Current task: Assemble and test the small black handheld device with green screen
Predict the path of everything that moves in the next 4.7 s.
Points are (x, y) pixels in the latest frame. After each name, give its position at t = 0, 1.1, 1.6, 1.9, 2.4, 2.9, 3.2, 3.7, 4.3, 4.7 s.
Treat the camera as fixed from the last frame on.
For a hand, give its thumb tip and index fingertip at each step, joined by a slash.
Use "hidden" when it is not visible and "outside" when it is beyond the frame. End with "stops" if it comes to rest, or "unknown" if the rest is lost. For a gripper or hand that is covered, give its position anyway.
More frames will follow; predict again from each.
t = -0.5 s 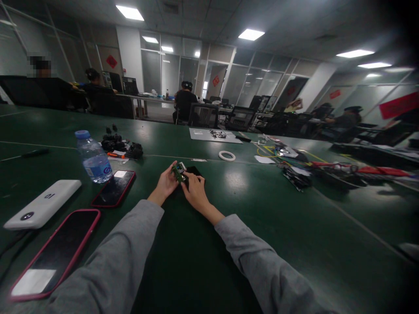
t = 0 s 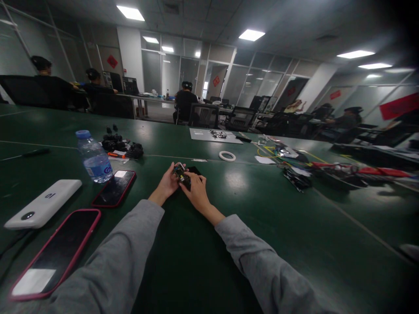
right hand: (183, 183)/(184, 174) (180, 186)/(186, 171) (180, 187)/(184, 171) (179, 187)/(185, 169) stops

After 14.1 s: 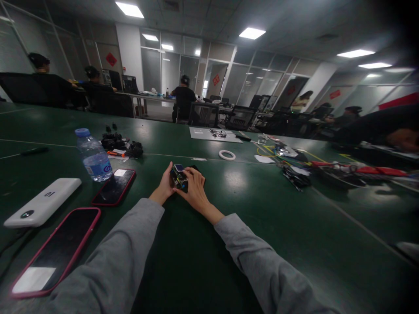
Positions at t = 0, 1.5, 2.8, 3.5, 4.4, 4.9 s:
green circuit board with small screen: (179, 177) (184, 171) stops
right hand: (177, 187)/(184, 171) (189, 178)/(191, 171) (187, 179)/(188, 171) (191, 177)/(190, 170) stops

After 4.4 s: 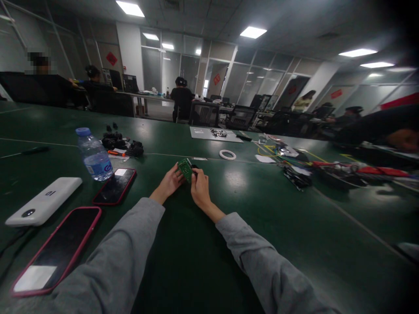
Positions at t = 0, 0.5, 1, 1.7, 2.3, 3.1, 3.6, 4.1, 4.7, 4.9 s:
green circuit board with small screen: (187, 169) (185, 170) (185, 170) (184, 171) (184, 170) (179, 175) (175, 176) (180, 177) (256, 174) hidden
left hand: (178, 165)/(183, 165) (179, 167)/(180, 165) (179, 167)/(180, 166) (178, 165)/(179, 165) (176, 164)/(182, 166) (170, 163)/(182, 166) (164, 163)/(178, 166) (171, 161)/(185, 166) stops
right hand: (194, 176)/(191, 171) (193, 176)/(191, 172) (193, 176)/(190, 172) (192, 176)/(190, 171) (189, 177)/(190, 171) (183, 183)/(182, 175) (180, 186)/(180, 175) (179, 189)/(183, 170) (254, 184)/(266, 171) unknown

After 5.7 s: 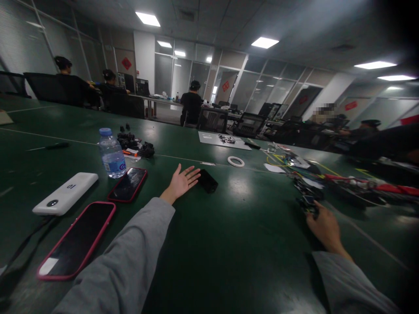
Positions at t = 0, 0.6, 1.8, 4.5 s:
green circuit board with small screen: hidden (305, 203) (312, 209) hidden
small black device casing: (208, 181) (208, 181) (209, 182) (262, 189)
left hand: (181, 164)/(194, 167) (182, 164)/(194, 168) (202, 179)/(199, 172) (200, 176)/(203, 174)

